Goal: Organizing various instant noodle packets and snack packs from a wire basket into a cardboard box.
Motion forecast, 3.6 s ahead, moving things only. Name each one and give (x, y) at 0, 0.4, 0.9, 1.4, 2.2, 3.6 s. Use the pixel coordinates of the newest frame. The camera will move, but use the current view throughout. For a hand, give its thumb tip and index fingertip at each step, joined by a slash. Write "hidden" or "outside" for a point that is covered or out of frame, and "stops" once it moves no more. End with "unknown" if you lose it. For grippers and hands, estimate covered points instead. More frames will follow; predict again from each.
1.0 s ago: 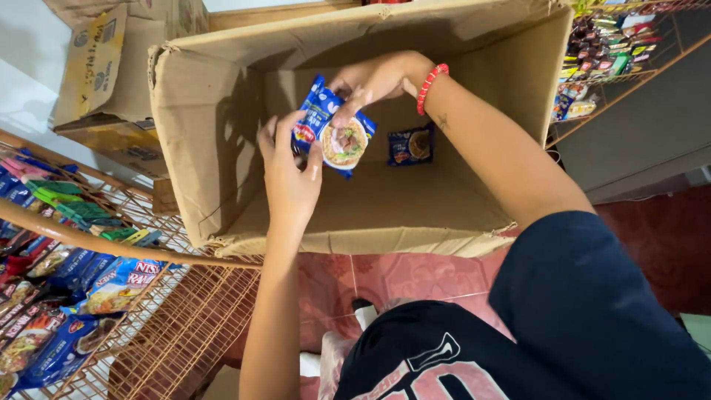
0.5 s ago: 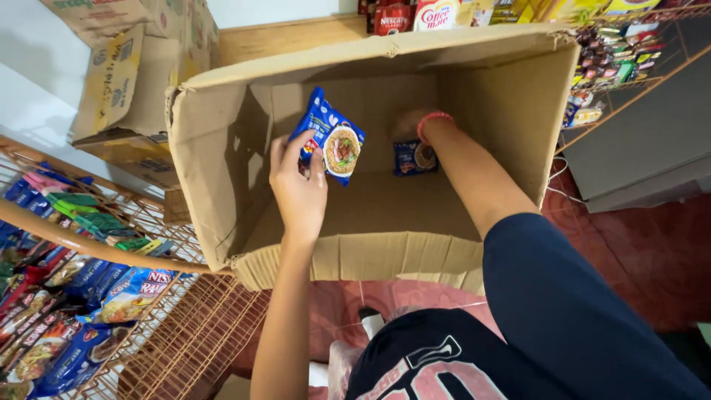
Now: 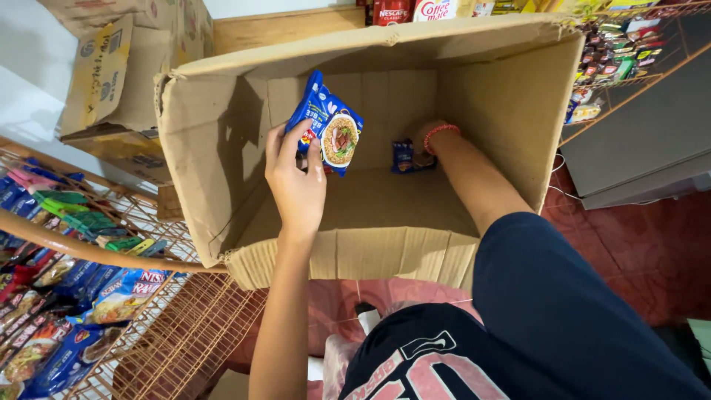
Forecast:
blue instant noodle packet: (328, 126) (324, 122) (319, 102) (283, 135) outside hidden
blue instant noodle packet: (413, 156) (410, 153) (391, 141) (437, 119) outside outside
left hand: (314, 140)/(307, 121) (311, 137)/(304, 118) (299, 125)/(287, 105) (258, 162)/(243, 144) outside outside
right hand: (423, 156)/(417, 143) (413, 152)/(399, 140) (392, 138)/(390, 108) (436, 91)/(453, 46) (198, 358)/(187, 321) outside

